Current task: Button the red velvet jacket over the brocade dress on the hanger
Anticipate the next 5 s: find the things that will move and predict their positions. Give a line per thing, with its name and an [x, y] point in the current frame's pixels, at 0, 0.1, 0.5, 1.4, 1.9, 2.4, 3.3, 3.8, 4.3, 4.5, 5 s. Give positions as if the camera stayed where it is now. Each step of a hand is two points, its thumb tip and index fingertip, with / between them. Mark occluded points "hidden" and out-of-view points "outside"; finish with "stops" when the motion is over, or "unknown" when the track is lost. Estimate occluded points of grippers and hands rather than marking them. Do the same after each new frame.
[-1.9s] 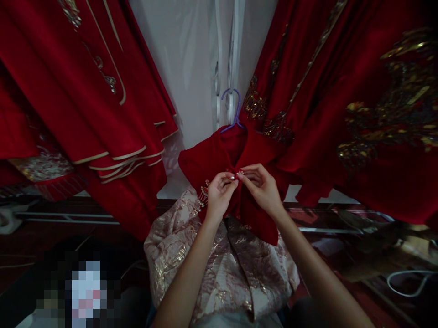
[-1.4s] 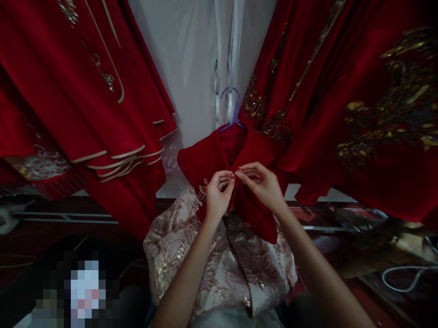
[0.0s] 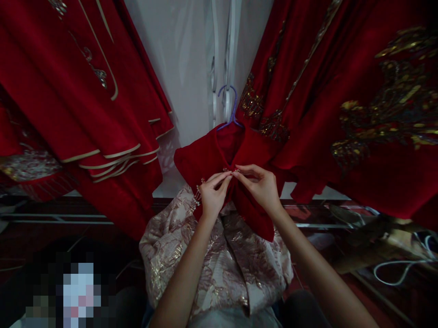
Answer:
left hand: [231, 178]/[233, 173] [231, 177]/[232, 172] [234, 179]/[231, 172] [232, 175]/[235, 171] [236, 175]/[235, 169] [223, 173]/[235, 178] [241, 192]/[240, 190] [237, 188]/[239, 192] [233, 188]/[235, 190] [214, 181]/[214, 183] [208, 190]/[205, 186]
right hand: [238, 175]/[236, 168] [237, 177]/[236, 167] [238, 175]/[236, 166] [237, 174]/[237, 166] [238, 182]/[245, 170] [265, 183]/[261, 185] [250, 193]/[249, 194] [239, 201]/[243, 191] [236, 205]/[238, 191] [234, 203]/[235, 193] [224, 198]/[228, 198]

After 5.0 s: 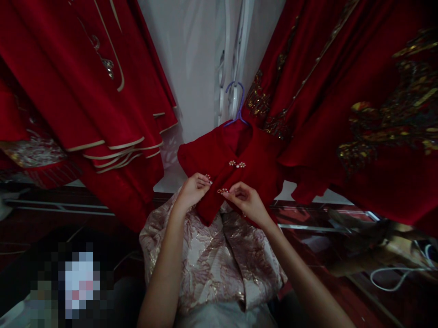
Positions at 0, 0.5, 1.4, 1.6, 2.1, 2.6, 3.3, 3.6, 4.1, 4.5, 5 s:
left hand: [209, 187]/[207, 183] [211, 188]/[212, 182] [203, 191]/[206, 184] [199, 209]/[202, 201] [215, 213]/[214, 204] [216, 211]/[217, 207] [216, 208]/[217, 207] [212, 209]/[213, 203] [221, 210]/[214, 204] [220, 205]/[215, 202] [214, 184]/[215, 180]
right hand: [226, 195]/[230, 196] [217, 187]/[221, 187] [230, 186]/[226, 187] [246, 195]/[242, 195] [233, 215]/[236, 211] [225, 208]/[229, 205] [221, 203]/[224, 203] [228, 199]/[232, 195] [222, 210]/[225, 204] [222, 206]/[225, 204] [235, 214]/[237, 210]

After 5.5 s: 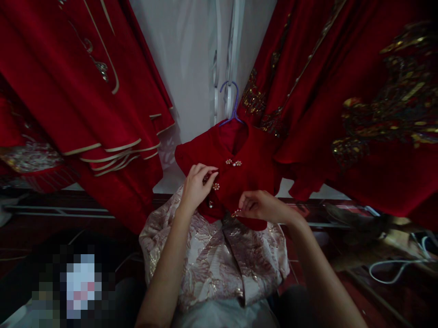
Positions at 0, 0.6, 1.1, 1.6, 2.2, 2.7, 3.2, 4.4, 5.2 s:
red velvet jacket: [229, 170] [233, 175] [232, 173] [232, 174] [233, 174] [232, 174] [233, 173] [225, 152] [196, 183]
pink and gold brocade dress: [215, 251] [215, 251] [215, 251] [215, 251] [215, 251] [215, 251] [215, 251] [215, 251] [222, 234]
left hand: [218, 175]/[220, 170] [240, 165]/[239, 162] [237, 163]/[234, 159] [237, 164]/[235, 161] [238, 161]/[237, 159] [237, 163]/[236, 162] [242, 162]/[242, 163] [188, 153]/[182, 149] [189, 144]/[192, 145]
right hand: [239, 215]/[242, 210] [270, 213]/[263, 210] [267, 212]/[259, 208] [267, 211]/[258, 207] [258, 197]/[251, 187] [255, 180]/[250, 172] [261, 180]/[256, 172] [264, 148]/[271, 156] [289, 145]/[286, 145]

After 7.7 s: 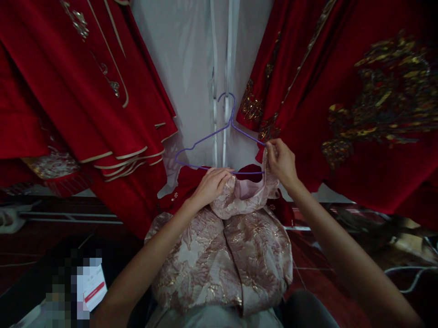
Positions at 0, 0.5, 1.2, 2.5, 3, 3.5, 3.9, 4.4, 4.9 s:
red velvet jacket: [202, 180] [202, 180] [202, 180] [207, 172] [213, 166] [218, 164] [230, 160] [232, 164] [232, 164]
pink and gold brocade dress: [222, 239] [220, 236] [220, 237] [221, 239] [220, 238] [219, 253] stops
left hand: [228, 175]/[233, 177] [168, 163]/[170, 162] [172, 156]/[175, 156] [198, 143]/[192, 146] [205, 144]/[202, 150] [204, 147]/[201, 153] [204, 148]/[201, 154] [204, 151]/[203, 154] [208, 152]/[206, 154]
right hand: [270, 144]/[267, 145] [274, 143]/[271, 145] [273, 144]/[272, 145] [275, 145]/[278, 150] [265, 145]/[274, 156] [247, 160]/[250, 154] [286, 145]/[280, 136] [315, 162]/[304, 152] [280, 170]/[284, 156]

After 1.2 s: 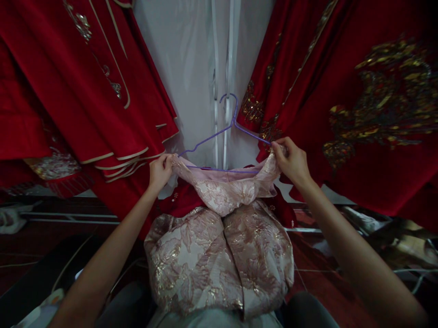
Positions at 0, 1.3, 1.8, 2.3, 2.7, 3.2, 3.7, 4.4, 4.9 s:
red velvet jacket: [188, 196] [208, 173] [214, 168] [219, 165] [231, 162] [233, 165] [233, 165] [234, 169] [237, 175]
pink and gold brocade dress: [221, 239] [222, 240] [221, 239] [220, 256] stops
left hand: [173, 157]/[176, 157] [199, 144]/[194, 147] [206, 145]/[203, 152] [205, 148]/[202, 154] [205, 149]/[202, 155] [205, 152]/[204, 155] [209, 153]/[207, 155] [227, 161]/[224, 164] [232, 174]/[231, 164]
right hand: [274, 145]/[273, 147] [276, 147]/[279, 152] [266, 146]/[275, 157] [248, 161]/[251, 155] [287, 146]/[281, 138] [317, 164]/[305, 153] [281, 171]/[286, 157] [243, 161]/[244, 162] [241, 162]/[243, 164]

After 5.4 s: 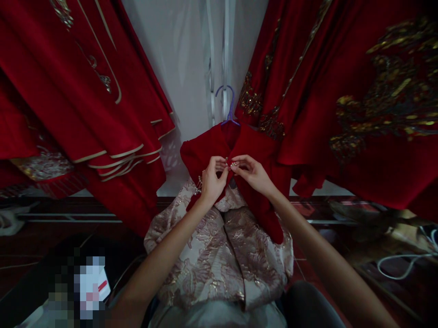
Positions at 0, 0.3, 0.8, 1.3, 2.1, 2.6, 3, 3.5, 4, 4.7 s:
left hand: [228, 168]/[225, 161] [229, 168]/[226, 165] [230, 169]/[230, 167] [232, 170]/[231, 168] [233, 190]/[230, 168] [238, 194]/[239, 173] [261, 204]/[259, 192] [227, 192]/[229, 186] [214, 193]/[212, 184] [214, 183]/[212, 177]
right hand: [234, 168]/[233, 162] [234, 166]/[234, 161] [236, 164]/[232, 158] [235, 166]/[232, 158] [244, 185]/[246, 167] [273, 178]/[272, 179] [274, 178]/[266, 170] [227, 201]/[232, 191] [218, 198]/[224, 194] [216, 179]/[219, 176]

